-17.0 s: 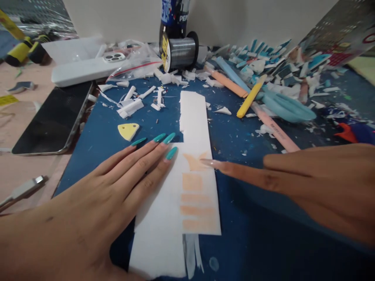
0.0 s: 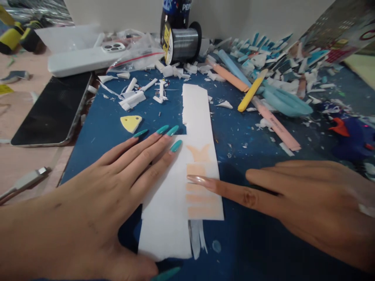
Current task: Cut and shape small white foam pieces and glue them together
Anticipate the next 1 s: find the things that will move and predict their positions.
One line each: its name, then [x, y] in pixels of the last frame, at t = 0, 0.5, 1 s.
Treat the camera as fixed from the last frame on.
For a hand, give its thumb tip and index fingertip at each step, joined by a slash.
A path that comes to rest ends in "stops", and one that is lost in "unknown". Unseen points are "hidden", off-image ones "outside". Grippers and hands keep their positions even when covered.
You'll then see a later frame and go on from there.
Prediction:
right hand: [267, 188]/[212, 177] [260, 187]/[210, 176] [267, 183]/[207, 176]

